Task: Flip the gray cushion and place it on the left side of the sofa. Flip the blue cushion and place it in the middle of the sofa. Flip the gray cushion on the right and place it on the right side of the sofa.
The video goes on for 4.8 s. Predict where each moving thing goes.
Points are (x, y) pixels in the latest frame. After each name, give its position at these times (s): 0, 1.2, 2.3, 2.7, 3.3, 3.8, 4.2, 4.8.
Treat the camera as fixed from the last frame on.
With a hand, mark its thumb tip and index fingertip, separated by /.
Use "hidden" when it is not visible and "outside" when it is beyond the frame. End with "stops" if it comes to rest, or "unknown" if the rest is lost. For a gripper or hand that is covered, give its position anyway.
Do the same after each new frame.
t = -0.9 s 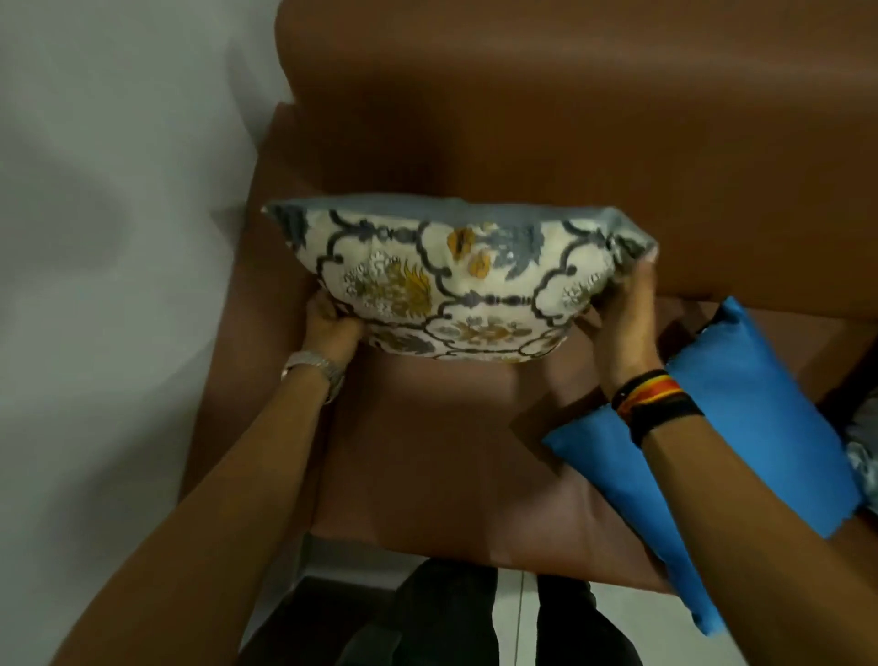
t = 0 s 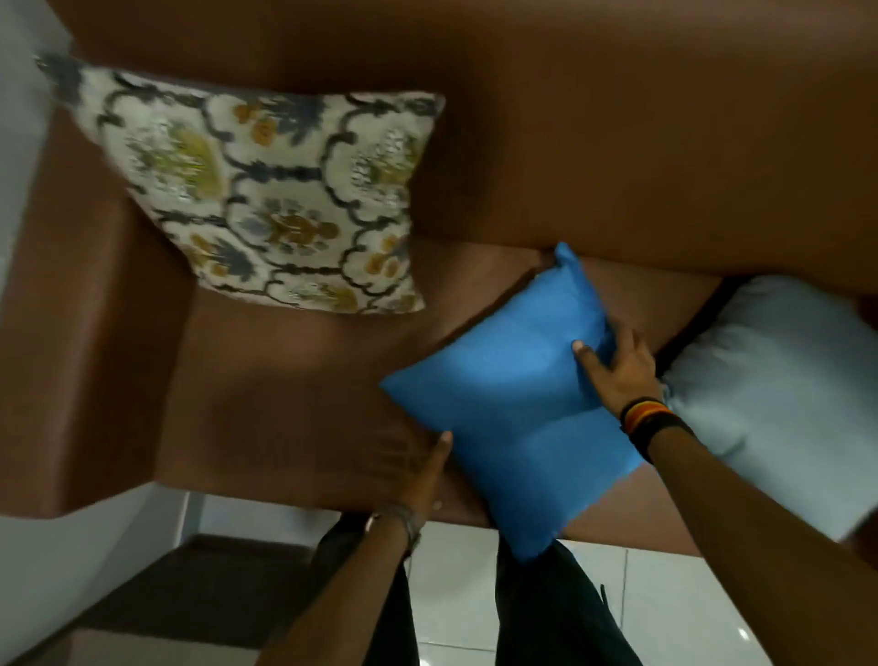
blue cushion with fan pattern: (521, 401) (636, 264) (643, 258) stops
cream floral cushion with gray back: (785, 398) (785, 398) (691, 416) (662, 427) (798, 323) (783, 284) (831, 280) outside
left hand: (449, 429)/(434, 425) (545, 278)/(487, 250) (759, 397)/(718, 368) (691, 405)/(686, 409) outside/(851, 352) outside/(761, 279) outside/(766, 284) outside/(869, 348)
right hand: (571, 345)/(603, 332) (706, 275)/(721, 247) outside outside outside outside outside outside

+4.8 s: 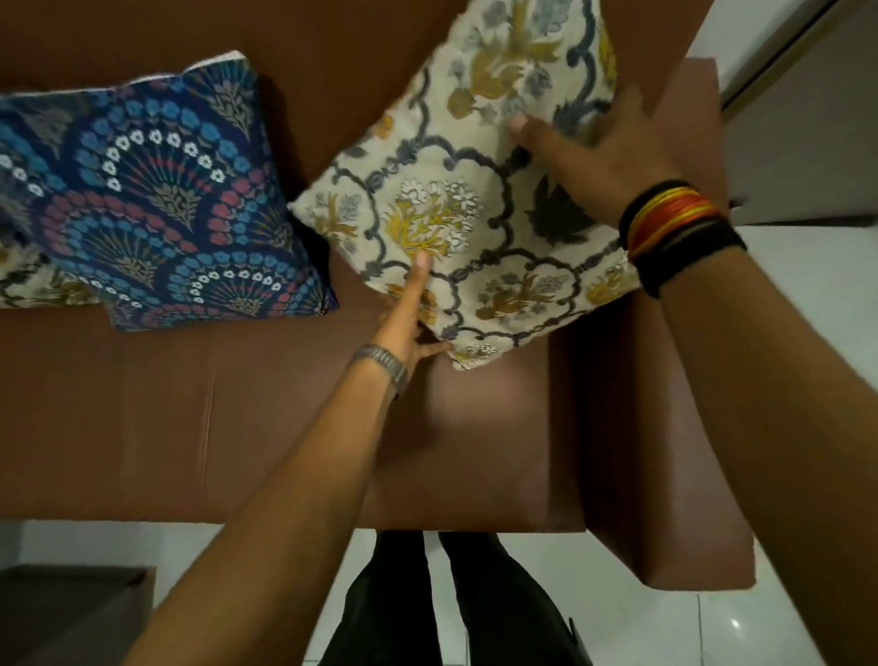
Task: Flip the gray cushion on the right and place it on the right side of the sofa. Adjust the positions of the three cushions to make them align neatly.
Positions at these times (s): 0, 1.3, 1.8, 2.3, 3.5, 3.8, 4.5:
cream floral cushion with gray back: (32, 279) (32, 279) (32, 279) (32, 279) outside (35, 197) outside
blue cushion with fan pattern: (158, 203) (83, 185) (105, 158) (118, 159) (118, 159) (118, 159) (115, 147)
cream floral cushion with gray back: (487, 206) outside stops
left hand: (430, 249)/(443, 275) (11, 209)/(95, 241) (54, 200)/(175, 231) (39, 268)/(105, 289) outside outside outside/(99, 191)
right hand: (505, 108)/(594, 87) (44, 92)/(142, 112) outside/(85, 34) (48, 83)/(147, 64) outside outside outside/(122, 23)

